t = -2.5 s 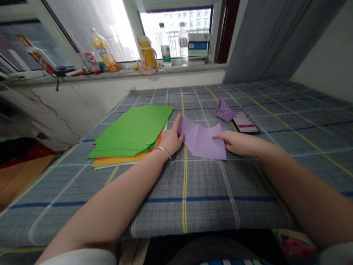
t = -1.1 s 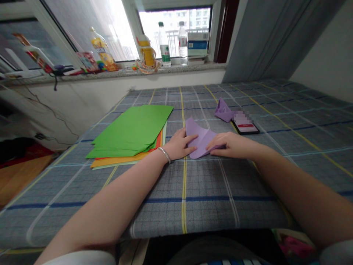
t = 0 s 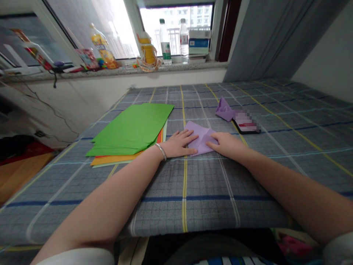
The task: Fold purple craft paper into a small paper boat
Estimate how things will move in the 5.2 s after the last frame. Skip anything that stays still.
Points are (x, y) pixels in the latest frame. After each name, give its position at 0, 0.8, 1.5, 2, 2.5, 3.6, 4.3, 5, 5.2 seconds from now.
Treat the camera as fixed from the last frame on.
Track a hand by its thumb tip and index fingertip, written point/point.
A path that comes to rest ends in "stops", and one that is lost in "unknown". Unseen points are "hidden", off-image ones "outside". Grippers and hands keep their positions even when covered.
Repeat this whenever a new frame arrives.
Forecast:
left hand: (197, 151)/(198, 136) (193, 157)/(198, 137) (198, 150)/(202, 138) (199, 150)/(202, 138) (193, 141)/(190, 130) (185, 140)/(185, 126) (196, 149)/(196, 139) (201, 143)/(200, 136) (200, 138)/(200, 131)
right hand: (206, 143)/(210, 144) (207, 142)/(210, 144) (208, 143)/(211, 139) (208, 142)/(210, 138) (211, 151)/(210, 144) (228, 139)/(217, 143) (224, 144)/(214, 145) stops

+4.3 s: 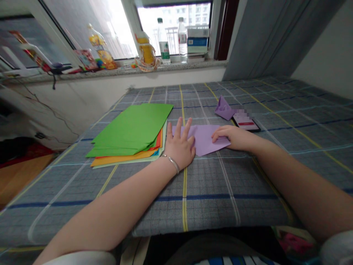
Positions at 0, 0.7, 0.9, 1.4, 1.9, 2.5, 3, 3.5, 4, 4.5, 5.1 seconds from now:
left hand: (196, 148)/(195, 139) (201, 142)/(200, 135) (200, 138)/(199, 130) (201, 155)/(202, 135) (201, 153)/(203, 136) (198, 157)/(199, 128) (202, 156)/(198, 128) (202, 155)/(197, 130) (202, 155)/(198, 135) (201, 149)/(199, 137) (203, 156)/(199, 135)
right hand: (224, 143)/(214, 145) (225, 142)/(215, 146) (223, 142)/(215, 145) (222, 142)/(215, 146) (217, 146)/(212, 147) (206, 139)/(205, 137) (203, 140)/(205, 136) (205, 138)/(203, 133) (205, 138)/(201, 136) (202, 142)/(200, 137) (200, 150)/(200, 137)

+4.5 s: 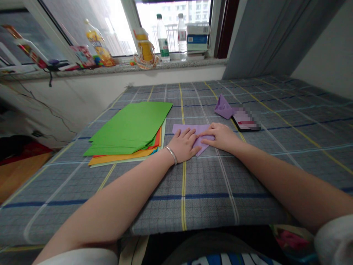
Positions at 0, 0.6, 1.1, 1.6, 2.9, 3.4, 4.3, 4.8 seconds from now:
light purple craft paper sheet: (199, 138) (200, 140) (201, 140) (202, 138) (202, 137) (197, 140) (201, 131) (201, 129)
left hand: (201, 148)/(198, 136) (202, 155)/(198, 134) (201, 155)/(198, 135) unknown
right hand: (202, 141)/(200, 136) (199, 149)/(199, 136) (199, 149)/(202, 135) (208, 140)/(212, 129) (226, 132)/(218, 124) (210, 145)/(201, 146) (207, 141)/(205, 141) (204, 141)/(205, 144)

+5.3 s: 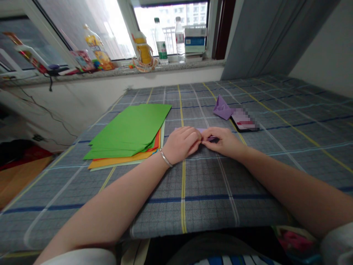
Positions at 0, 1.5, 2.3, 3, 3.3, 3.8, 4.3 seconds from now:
light purple craft paper sheet: (202, 131) (191, 121) (194, 124) (197, 127) (193, 122) (201, 137) (201, 128)
left hand: (200, 141)/(199, 142) (163, 110)/(163, 112) (202, 142)/(203, 142) (181, 121)/(182, 123) (170, 114)/(170, 115) (196, 132)/(198, 132) (187, 128)/(188, 130)
right hand: (204, 142)/(205, 144) (216, 128)/(219, 127) (206, 141)/(205, 143) (213, 132)/(216, 134) (216, 129)/(219, 129) (205, 143)/(204, 135) (214, 127)/(213, 128)

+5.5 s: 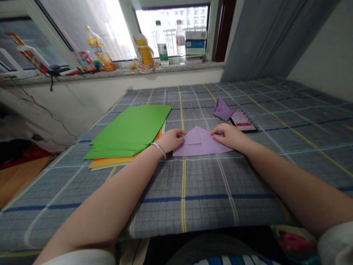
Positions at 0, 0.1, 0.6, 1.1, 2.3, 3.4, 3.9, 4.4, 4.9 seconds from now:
left hand: (183, 140)/(187, 136) (185, 140)/(188, 135) (197, 149)/(198, 136) (199, 158)/(200, 136) (199, 153)/(198, 140) (193, 141)/(188, 142) (190, 147)/(194, 146) (192, 146)/(188, 148) (189, 139)/(187, 140)
right hand: (214, 136)/(211, 135) (212, 137)/(209, 136) (204, 153)/(197, 137) (205, 156)/(197, 141) (209, 148)/(205, 148) (204, 138)/(206, 138) (204, 147)/(198, 146) (204, 143)/(206, 145) (202, 137)/(204, 137)

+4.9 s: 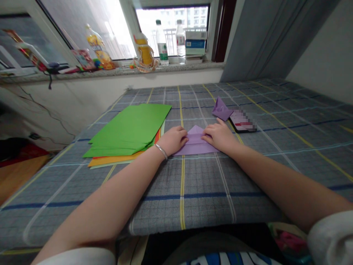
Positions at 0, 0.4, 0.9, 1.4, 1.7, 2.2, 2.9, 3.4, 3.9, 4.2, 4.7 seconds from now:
light purple craft paper sheet: (196, 142) (196, 142) (196, 142) (202, 143) (204, 145) (209, 142) (208, 142) (209, 142) (209, 141) (208, 142) (201, 142)
left hand: (188, 139)/(186, 139) (187, 139)/(186, 139) (183, 136)/(187, 136) (201, 150)/(204, 138) (202, 155)/(205, 139) (202, 155)/(207, 142) unknown
right hand: (201, 137)/(203, 137) (202, 137)/(204, 135) (202, 137)/(204, 135) (204, 136)/(204, 134) (205, 135)/(205, 133) (219, 130)/(215, 128) (219, 135)/(219, 130) (222, 140)/(220, 133) (228, 138)/(225, 136) (214, 134)/(213, 134) (202, 142)/(210, 140)

